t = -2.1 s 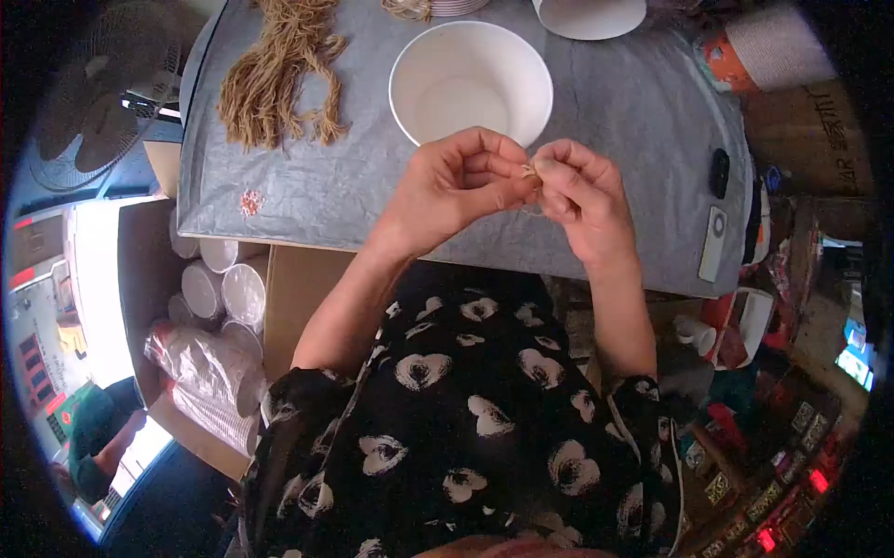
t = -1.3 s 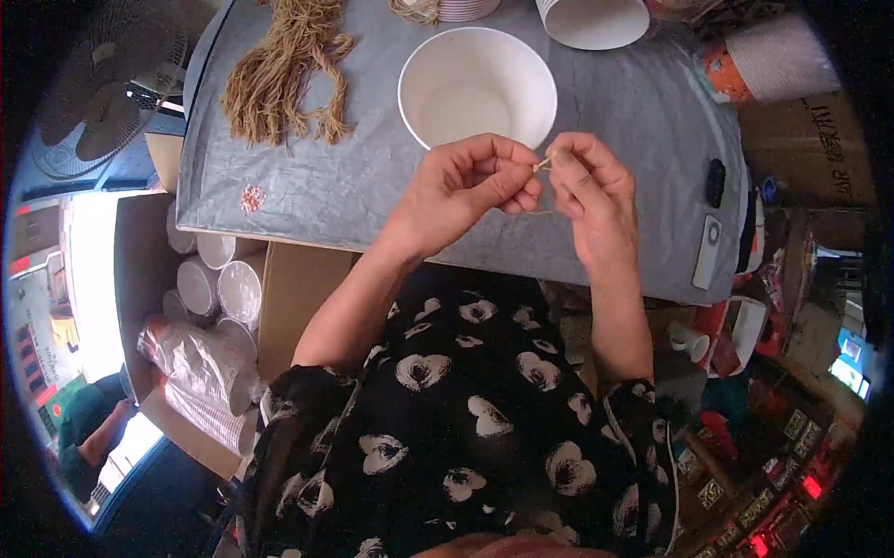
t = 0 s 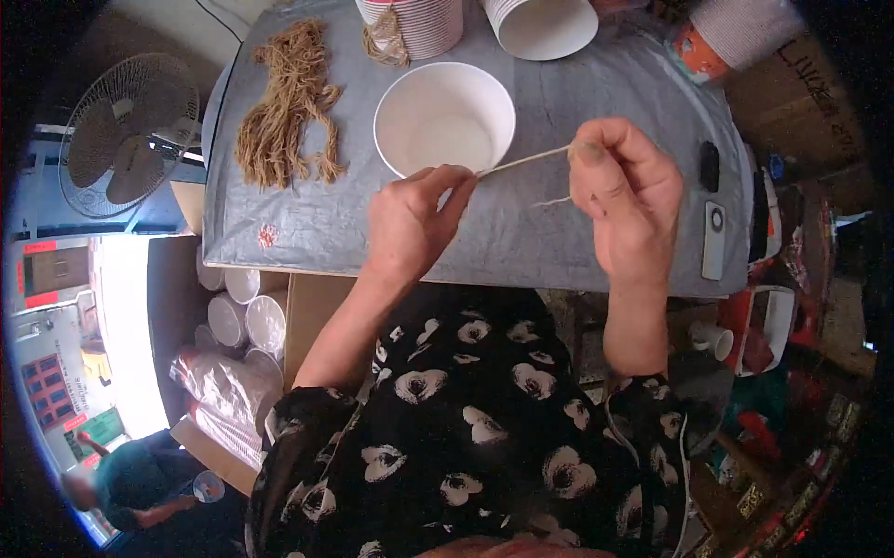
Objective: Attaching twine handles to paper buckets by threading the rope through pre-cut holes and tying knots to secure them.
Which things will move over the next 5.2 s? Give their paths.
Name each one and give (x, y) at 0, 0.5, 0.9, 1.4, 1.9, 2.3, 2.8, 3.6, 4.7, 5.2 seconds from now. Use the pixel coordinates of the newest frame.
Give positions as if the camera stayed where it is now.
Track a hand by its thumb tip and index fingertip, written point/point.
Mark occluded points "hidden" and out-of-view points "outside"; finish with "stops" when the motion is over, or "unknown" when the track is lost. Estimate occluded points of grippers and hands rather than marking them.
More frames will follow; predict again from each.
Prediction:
orange paper bucket with white interior: (444, 120) (444, 120) (444, 120) (444, 120) (444, 120) (444, 120) (444, 120) (418, 133) (422, 128) (411, 125)
strand of jute twine: (538, 155) (568, 123) (571, 135) (566, 144) (465, 200) (464, 195) (558, 123) (443, 127) (436, 122) (428, 118)
left hand: (469, 190)/(462, 173) (529, 205)/(523, 174) (466, 213)/(469, 212) (426, 215)/(423, 214) (464, 235)/(463, 226) (456, 238)/(454, 231) (380, 154)/(380, 131) (376, 203)/(382, 187) (389, 201)/(390, 184) (409, 201)/(396, 171)
right hand: (576, 149)/(569, 149) (604, 133)/(585, 138) (604, 146)/(591, 147) (594, 152)/(584, 152) (483, 224)/(471, 224) (476, 237)/(476, 235) (589, 61)/(589, 56) (421, 180)/(425, 179) (413, 186)/(413, 182) (419, 167)/(422, 163)

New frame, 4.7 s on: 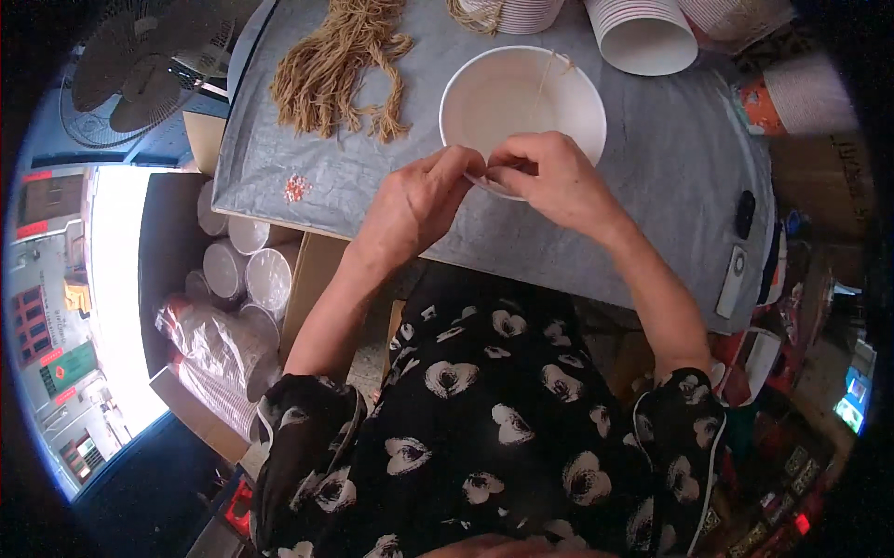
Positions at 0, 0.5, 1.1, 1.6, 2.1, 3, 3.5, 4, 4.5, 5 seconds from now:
orange paper bucket with white interior: (522, 114) (518, 109) (523, 121) (511, 137) (510, 138) (507, 136) (510, 133) (523, 129) (524, 117) (522, 120)
strand of jute twine: (538, 112) (538, 107) (545, 117) (526, 128) (523, 133) (522, 130) (532, 125) (538, 121) (521, 111) (514, 149)
left hand: (465, 182)/(473, 165) (496, 191)/(492, 155) (481, 200)/(488, 181) (466, 217)/(476, 203) (468, 219)/(476, 205) (477, 216)/(484, 195) (476, 208)/(493, 196) (486, 202)/(502, 192) (487, 184)/(503, 178) (487, 185)/(508, 180)
right hand: (497, 172)/(494, 167) (516, 156)/(516, 152) (520, 172)/(521, 170) (509, 190)/(516, 188) (505, 196)/(510, 193) (504, 203)/(506, 197) (507, 206)/(507, 196) (524, 187)/(518, 170) (534, 168)/(523, 137) (593, 160)/(598, 138)

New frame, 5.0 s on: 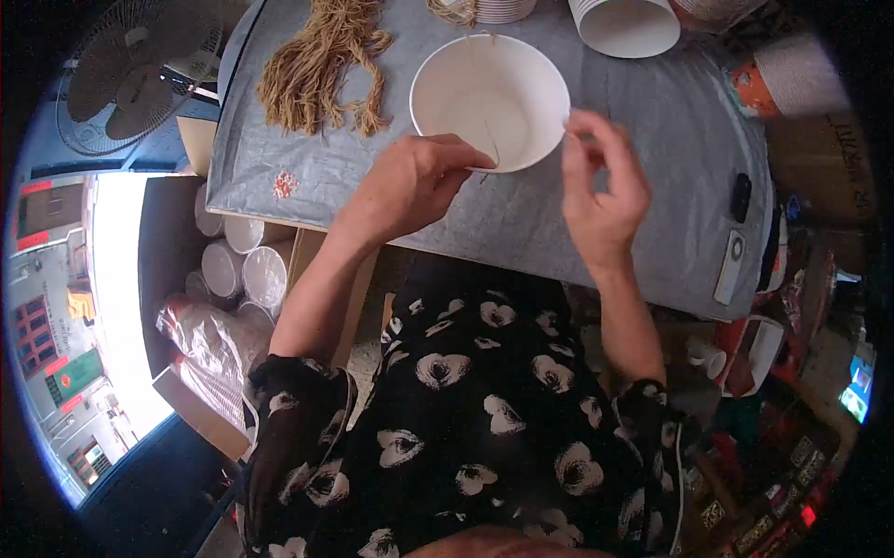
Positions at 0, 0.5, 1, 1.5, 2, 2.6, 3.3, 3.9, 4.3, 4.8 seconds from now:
orange paper bucket with white interior: (489, 103) (498, 104) (510, 125) stops
strand of jute twine: (490, 135) (504, 148) (509, 136) (502, 134) (486, 105) (525, 88) (536, 75) (516, 72) (509, 85) (503, 90)
left hand: (465, 173)/(486, 166) (473, 176)/(497, 163) (502, 162)/(499, 161) (491, 109)/(493, 104) (460, 99)/(492, 128) (519, 69)/(525, 109) (510, 78)/(522, 98) (504, 97)/(505, 97) (495, 94)/(489, 84) (494, 104)/(486, 93)
right hand: (569, 141)/(573, 119) (508, 184)/(488, 181) (548, 145)/(548, 140) (518, 157)/(527, 147) (501, 101)/(504, 114) (559, 70)/(555, 83) (558, 69)/(554, 72) (526, 60)/(521, 63) (510, 72)/(512, 82) (508, 80)/(507, 87)

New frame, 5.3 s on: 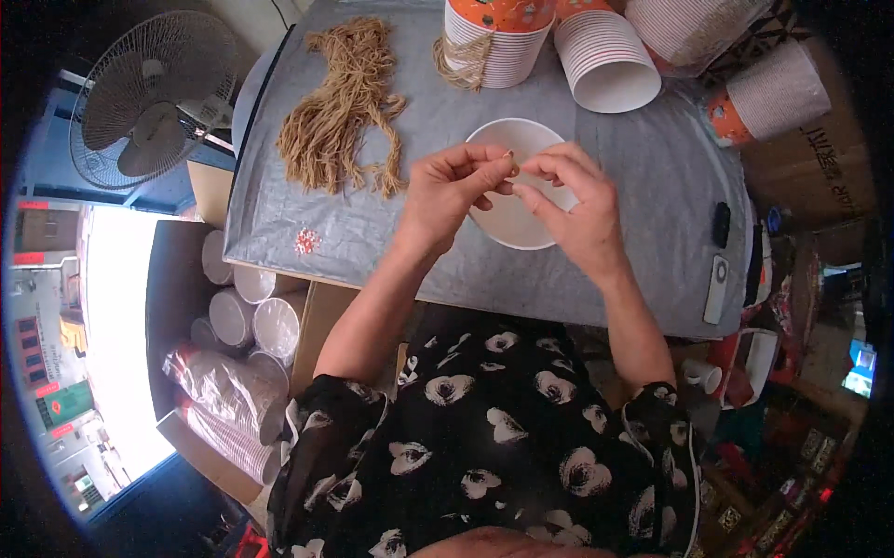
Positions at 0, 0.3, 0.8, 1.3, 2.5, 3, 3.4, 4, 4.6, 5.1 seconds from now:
strand of jute twine: (513, 167) (515, 166) (515, 167) (518, 170) (516, 177) (516, 178) (515, 175) (523, 177) (520, 182) (522, 185)
left hand: (505, 163)/(506, 160) (506, 166)/(507, 162) (506, 173)/(506, 163) (507, 173)/(507, 168) (506, 181)/(505, 170) (506, 184)/(513, 168) (506, 174)/(507, 173) (517, 186)/(517, 178) (514, 192)/(515, 183) (515, 196)/(513, 191)
right hand: (524, 189)/(532, 169) (518, 184)/(526, 167) (525, 178)/(528, 167) (527, 181)/(528, 171) (523, 185)/(527, 178) (521, 192)/(521, 187) (520, 182)/(522, 176) (526, 176)/(526, 177) (527, 180)/(520, 174) (531, 183)/(524, 180)

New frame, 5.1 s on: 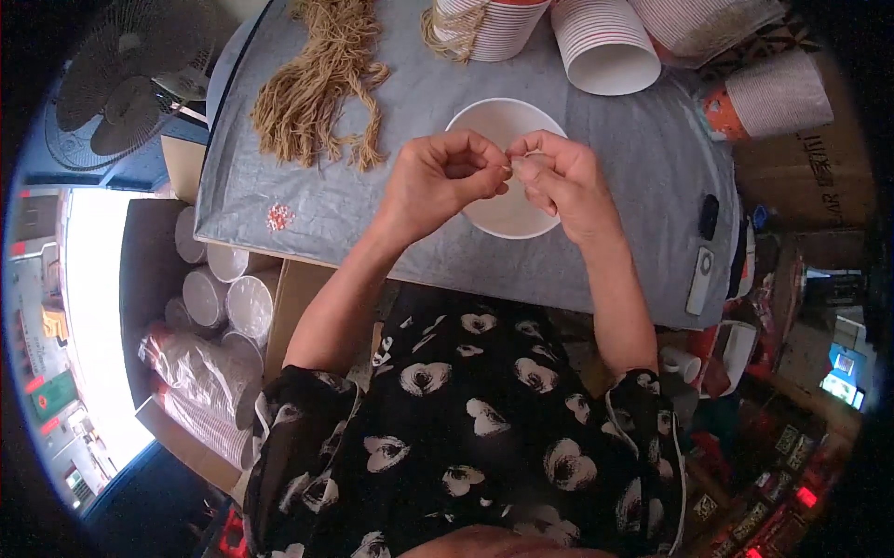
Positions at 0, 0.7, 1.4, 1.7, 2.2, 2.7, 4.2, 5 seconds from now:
orange paper bucket with white interior: (510, 179) (510, 179) (510, 179) (510, 179) (510, 179) (510, 179) (510, 179) (545, 172)
strand of jute twine: (510, 162) (508, 169) (512, 167) (513, 167) (517, 159) (515, 159) (532, 160) (545, 76)
left hand: (503, 173)/(500, 167) (500, 175)/(495, 170) (504, 174)/(499, 170) (504, 173)/(499, 163) (507, 166)/(504, 164) (508, 166)/(506, 166) (499, 168)/(495, 164) (463, 160)/(477, 162)
right hand: (520, 160)/(512, 157) (516, 169)/(516, 171) (522, 162)/(515, 164) (523, 160)/(517, 162) (527, 153)/(521, 159) (522, 160)/(520, 164) (563, 148)/(562, 149) (602, 72)/(603, 23)

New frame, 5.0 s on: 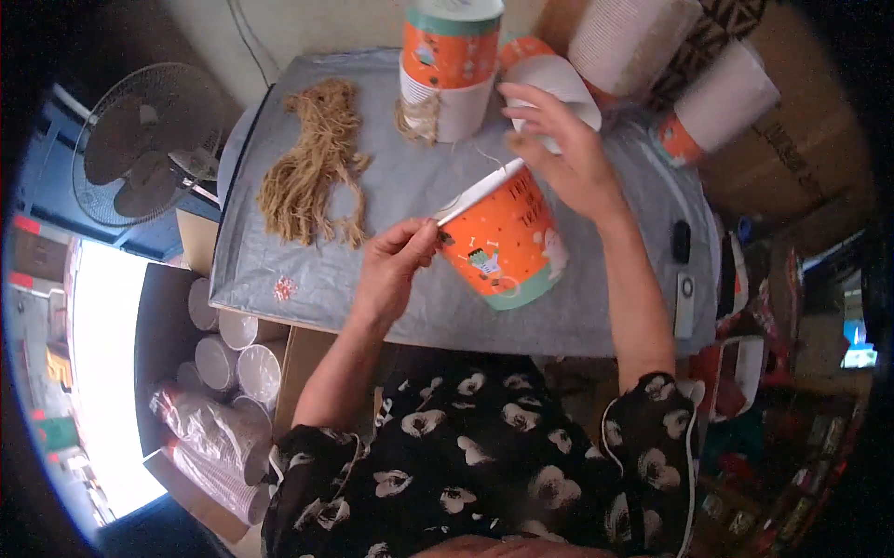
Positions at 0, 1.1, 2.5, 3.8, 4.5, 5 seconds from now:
orange paper bucket with white interior: (503, 234) outside (456, 40) (448, 46) stops
strand of jute twine: (482, 153) (433, 17) (422, 104) stops
orange paper bucket with white interior: (566, 119) (566, 119) (566, 119) (560, 130) (566, 146) (576, 237)
left hand: (428, 233)/(440, 233) (364, 0)/outside (405, 94)/(414, 100) (525, 128)/(518, 123) (532, 147)/(525, 140) (523, 198)/(522, 200)
right hand: (525, 140)/(523, 95) outside (438, 16)/outside (595, 134)/(602, 134) (599, 148)/(607, 147) (623, 267)/(617, 183)

